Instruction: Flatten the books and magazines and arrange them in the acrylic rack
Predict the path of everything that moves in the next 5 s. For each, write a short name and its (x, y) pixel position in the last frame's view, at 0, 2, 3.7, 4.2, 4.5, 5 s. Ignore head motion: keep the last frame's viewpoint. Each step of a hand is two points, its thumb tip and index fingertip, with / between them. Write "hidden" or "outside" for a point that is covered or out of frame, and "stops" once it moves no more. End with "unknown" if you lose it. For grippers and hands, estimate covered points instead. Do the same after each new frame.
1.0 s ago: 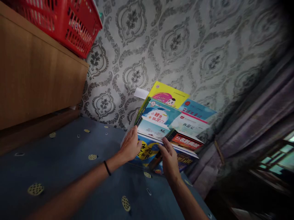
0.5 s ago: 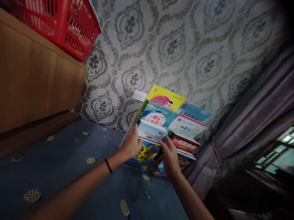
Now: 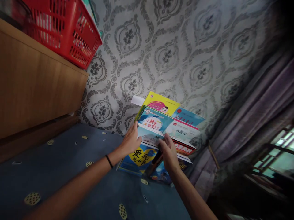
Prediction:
left hand: (140, 137)/(137, 121) outside unknown
right hand: (159, 137)/(163, 131) outside outside unknown

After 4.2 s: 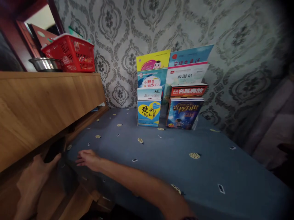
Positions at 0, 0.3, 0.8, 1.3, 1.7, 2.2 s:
black smartphone: (54, 150) (66, 152) (103, 139) (126, 138) (129, 138) (139, 136)
left hand: (61, 150)/(43, 157) (69, 153)/(56, 156) (105, 148)/(97, 143) (56, 156)/(64, 145) (47, 159)/(49, 150) (98, 141)/(101, 137)
right hand: (77, 152)/(78, 155) (78, 147)/(71, 154) (108, 138)/(96, 141) (130, 135)/(121, 137) (133, 135)/(123, 138) (145, 133)/(133, 133)

